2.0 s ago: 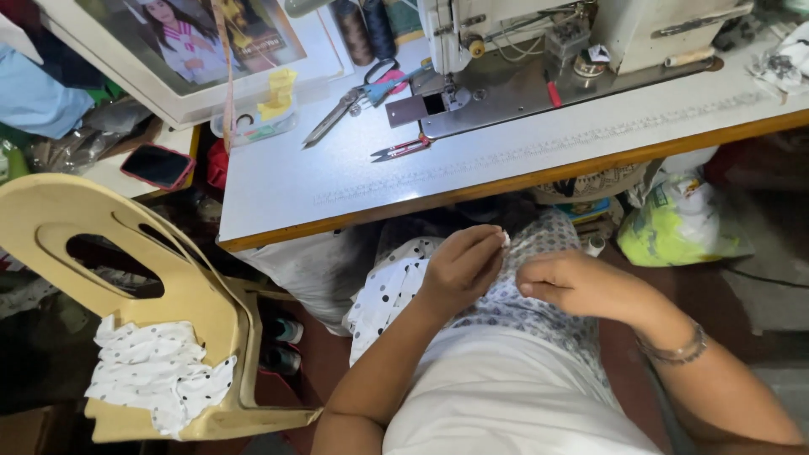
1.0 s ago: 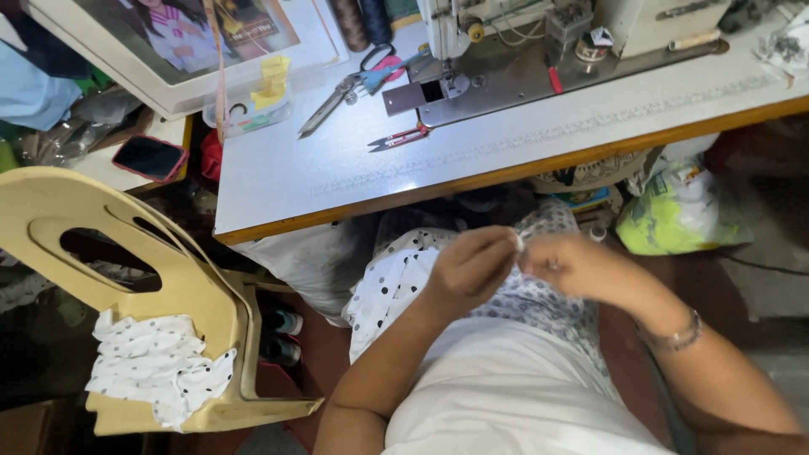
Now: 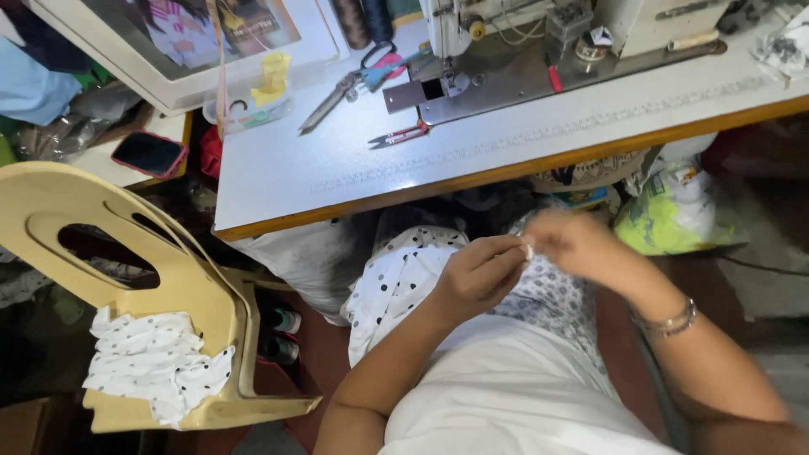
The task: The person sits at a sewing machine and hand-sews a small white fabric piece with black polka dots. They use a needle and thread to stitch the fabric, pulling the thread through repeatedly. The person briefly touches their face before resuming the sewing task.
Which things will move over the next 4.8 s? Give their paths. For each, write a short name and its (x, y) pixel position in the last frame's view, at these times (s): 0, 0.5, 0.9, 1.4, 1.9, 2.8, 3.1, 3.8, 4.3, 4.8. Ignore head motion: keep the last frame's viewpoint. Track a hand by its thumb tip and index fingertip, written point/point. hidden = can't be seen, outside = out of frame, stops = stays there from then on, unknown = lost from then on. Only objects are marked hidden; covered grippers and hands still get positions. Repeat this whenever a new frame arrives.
small white thread bobbin: (527, 252) (512, 242) (516, 244) (531, 253) (517, 243) (523, 241) (510, 235) (522, 241) (510, 235) (520, 237)
left hand: (526, 257)/(530, 253) (517, 255)/(517, 247) (520, 252)/(524, 246) (529, 260)/(533, 254) (518, 251)/(522, 245) (522, 250)/(525, 245) (513, 243)/(515, 235) (522, 250)/(524, 243) (513, 243)/(515, 234) (522, 244)/(523, 235)
right hand: (529, 251)/(527, 258) (532, 280)/(536, 289) (531, 266)/(534, 275) (526, 240)/(526, 243) (531, 276)/(525, 279) (531, 251)/(525, 256) (523, 270)/(532, 278) (518, 244)/(519, 251) (529, 276)/(524, 279) (527, 253)/(526, 260)

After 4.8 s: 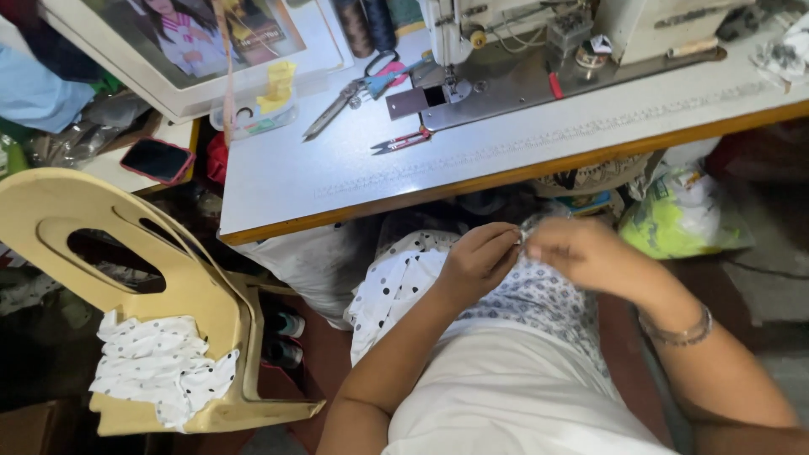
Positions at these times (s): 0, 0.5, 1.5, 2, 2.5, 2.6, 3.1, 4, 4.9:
small white thread bobbin: (522, 238) (535, 251) (516, 239) (529, 240) (540, 252) (529, 244) (515, 237) (532, 242) (531, 246)
left hand: (524, 245)/(525, 236) (533, 255)/(535, 248) (519, 248)/(521, 240) (528, 252)/(532, 244) (538, 258)/(542, 251) (528, 251)/(531, 245) (518, 246)/(522, 237) (531, 252)/(535, 247) (531, 252)/(534, 244)
right hand: (530, 254)/(529, 261) (530, 225)/(527, 232) (534, 277)/(531, 281) (537, 252)/(535, 260) (535, 223)/(534, 231) (532, 255)/(532, 261) (532, 279)/(525, 279) (534, 242)/(531, 249) (527, 236)/(528, 247)

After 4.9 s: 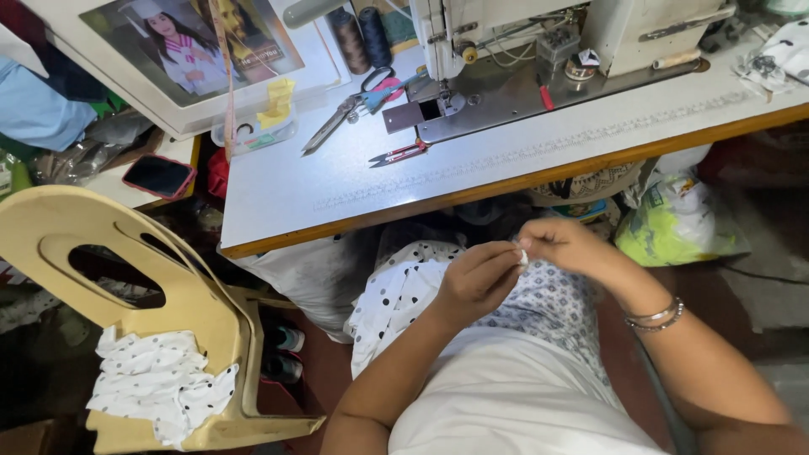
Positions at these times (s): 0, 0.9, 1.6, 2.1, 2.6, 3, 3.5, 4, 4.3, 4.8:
small white thread bobbin: (522, 257) (530, 259) (524, 250) (541, 260) (523, 278) (519, 281) (505, 266) (535, 274) (511, 249) (527, 266)
left hand: (523, 262)/(525, 255) (527, 263)/(528, 258) (526, 259)/(525, 253) (536, 268)/(535, 260) (518, 290)/(519, 278) (515, 295)/(516, 282) (509, 281)/(507, 271) (526, 288)/(528, 281) (510, 267)/(512, 260) (525, 277)/(528, 271)
right hand: (520, 246)/(522, 258) (528, 238)/(525, 247) (531, 248)/(530, 263) (543, 230)/(540, 235) (528, 268)/(536, 276) (528, 284)/(531, 290) (522, 306)/(536, 312) (540, 254)/(543, 263) (530, 268)/(535, 275) (537, 250)/(539, 264)

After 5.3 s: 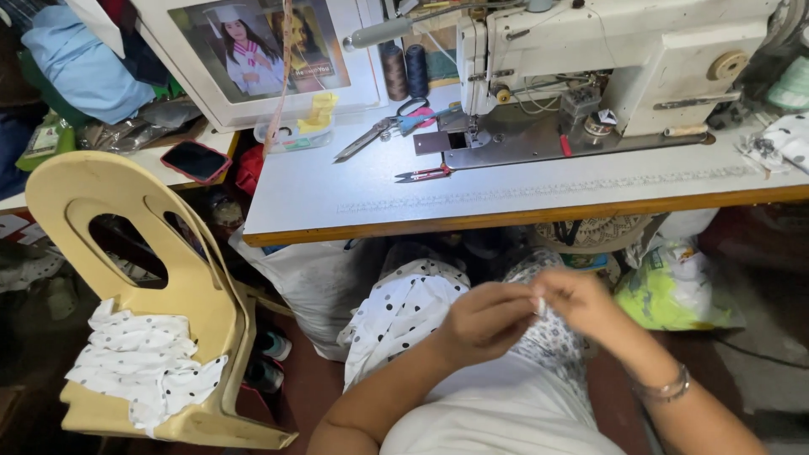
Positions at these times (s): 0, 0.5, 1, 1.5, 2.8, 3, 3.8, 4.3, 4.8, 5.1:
small white thread bobbin: (540, 305) (518, 283) (551, 305) (529, 283) (520, 275) (543, 300) (534, 295) (516, 283) (536, 304) (520, 285)
left hand: (534, 314)/(536, 305) (519, 296)/(519, 288) (540, 307)/(543, 300) (524, 292)/(524, 285) (518, 286)/(519, 278) (534, 308)/(536, 299) (528, 306)/(528, 298) (521, 292)/(524, 291) (534, 307)/(536, 306) (520, 291)/(524, 287)
right hand: (538, 302)/(529, 302) (539, 333)/(541, 342) (557, 282)/(552, 285) (533, 301)/(530, 308) (540, 325)/(536, 330) (545, 275)/(545, 282) (542, 300)/(545, 310) (535, 334)/(532, 339) (533, 279)/(526, 289) (527, 286)/(525, 298)

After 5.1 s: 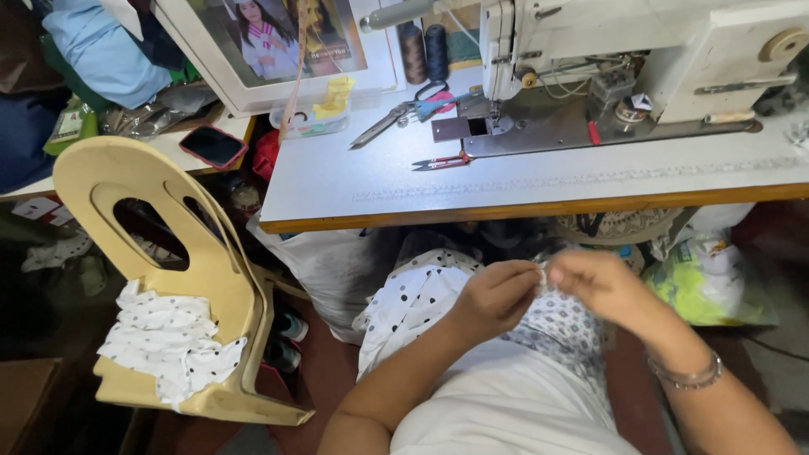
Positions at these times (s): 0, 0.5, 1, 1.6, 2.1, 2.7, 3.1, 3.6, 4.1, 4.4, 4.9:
small white thread bobbin: (541, 277) (550, 280) (523, 256) (552, 285) (528, 265) (548, 279) (539, 271) (532, 269) (554, 284) (543, 273) (550, 278)
left hand: (541, 283)/(545, 280) (547, 286)/(551, 280) (529, 265)/(528, 258) (549, 287)/(551, 283) (532, 271)/(534, 266) (545, 283)/(549, 281) (538, 279)/(541, 273) (533, 281)/(534, 272) (550, 290)/(554, 283) (543, 278)/(548, 274) (547, 282)/(552, 277)
right hand: (548, 276)/(545, 289) (548, 272)/(547, 284) (537, 286)/(538, 301) (551, 262)/(544, 273) (536, 296)/(546, 306) (548, 268)/(550, 280) (546, 280)/(546, 291) (548, 306)/(565, 316) (555, 267)/(549, 277) (551, 282)/(549, 295) (545, 261)/(545, 273)

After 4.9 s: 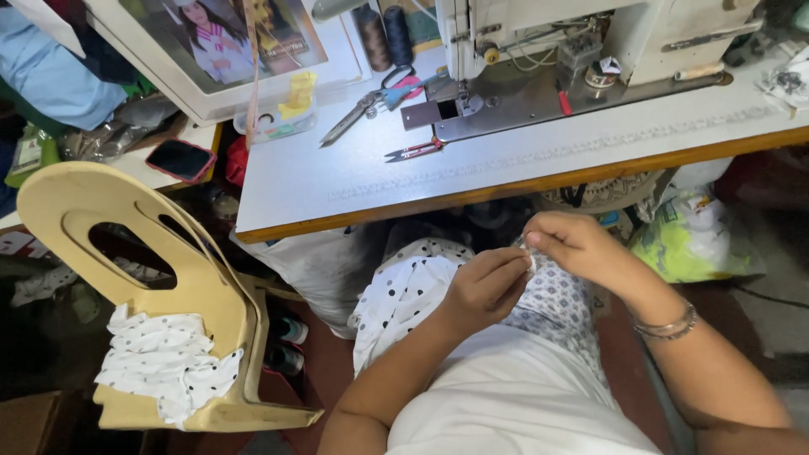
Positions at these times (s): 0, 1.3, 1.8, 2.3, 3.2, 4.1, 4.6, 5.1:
small white thread bobbin: (531, 262) (528, 256) (566, 250) (558, 280) (590, 243) (608, 287) (630, 289) (627, 253)
left hand: (528, 266)/(532, 261) (525, 264)/(509, 223) (562, 265)/(577, 243) (545, 258)/(548, 261) (575, 291)/(577, 295) (600, 256)/(604, 267) (601, 259)/(602, 269) (608, 282)/(606, 295)
right hand: (527, 244)/(529, 256) (540, 265)/(530, 248) (570, 257)/(568, 240) (566, 290)/(558, 277) (592, 259)/(594, 247) (612, 292)/(611, 281) (632, 291)/(633, 276) (627, 264)/(632, 249)

